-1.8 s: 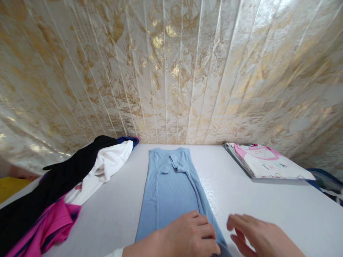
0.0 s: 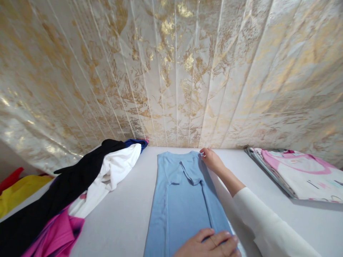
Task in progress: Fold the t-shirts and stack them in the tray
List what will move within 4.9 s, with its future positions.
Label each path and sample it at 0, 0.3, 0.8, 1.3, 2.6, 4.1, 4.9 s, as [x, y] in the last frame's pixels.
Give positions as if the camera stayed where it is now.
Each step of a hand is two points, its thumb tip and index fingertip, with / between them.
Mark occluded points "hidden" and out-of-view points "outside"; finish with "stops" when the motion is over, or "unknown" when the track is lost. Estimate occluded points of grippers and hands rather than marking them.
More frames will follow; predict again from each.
light blue t-shirt: [185, 200] [189, 211] [183, 213] [184, 204] [175, 181] [184, 190] [180, 189]
right hand: [205, 156]/[200, 153] [208, 198]/[199, 182] outside/[201, 221] [199, 249]/[193, 218] [204, 155]/[198, 154] [196, 176]/[190, 164] [191, 180]/[186, 165]

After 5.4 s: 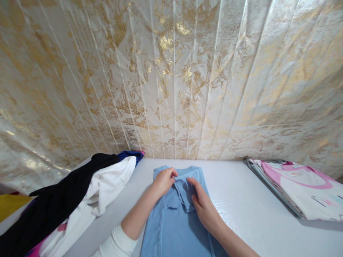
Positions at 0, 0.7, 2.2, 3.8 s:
light blue t-shirt: [180, 213] [177, 213] [176, 207] [179, 211]
left hand: [172, 180]/[177, 179] [169, 180]/[176, 180] [222, 232]/[205, 195] [193, 249]/[202, 229]
right hand: [194, 198]/[187, 180] [184, 210]/[182, 192] [198, 166]/[193, 167] [182, 181]/[180, 169]

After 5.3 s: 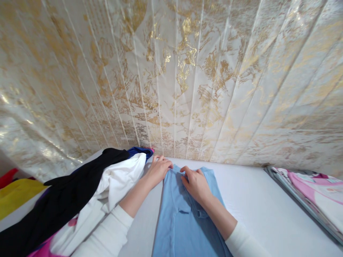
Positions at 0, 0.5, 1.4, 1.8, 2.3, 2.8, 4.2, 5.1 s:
light blue t-shirt: [186, 214] [190, 216] [192, 218] [192, 217] [192, 217] [199, 218] [195, 219] [204, 223]
left hand: [168, 168]/[172, 170] [181, 192]/[186, 189] [178, 204]/[188, 202] [179, 195]/[185, 195] [173, 200]/[187, 192] [192, 206]/[199, 202] [193, 204]/[207, 205] [206, 237]/[209, 211]
right hand: [184, 177]/[181, 173] [197, 175]/[187, 172] [193, 191]/[190, 189] unknown

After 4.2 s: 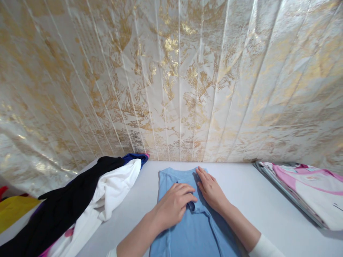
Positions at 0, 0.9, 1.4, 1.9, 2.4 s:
light blue t-shirt: [190, 218] [197, 220] [187, 218] stops
left hand: [186, 203]/[199, 203] [199, 232]/[201, 208] [172, 221]/[180, 213] [175, 210]/[180, 211] [176, 211]/[180, 210]
right hand: [200, 182]/[196, 171] [192, 184]/[191, 171] [183, 193]/[180, 178] [180, 199]/[178, 181] [181, 198]/[178, 181]

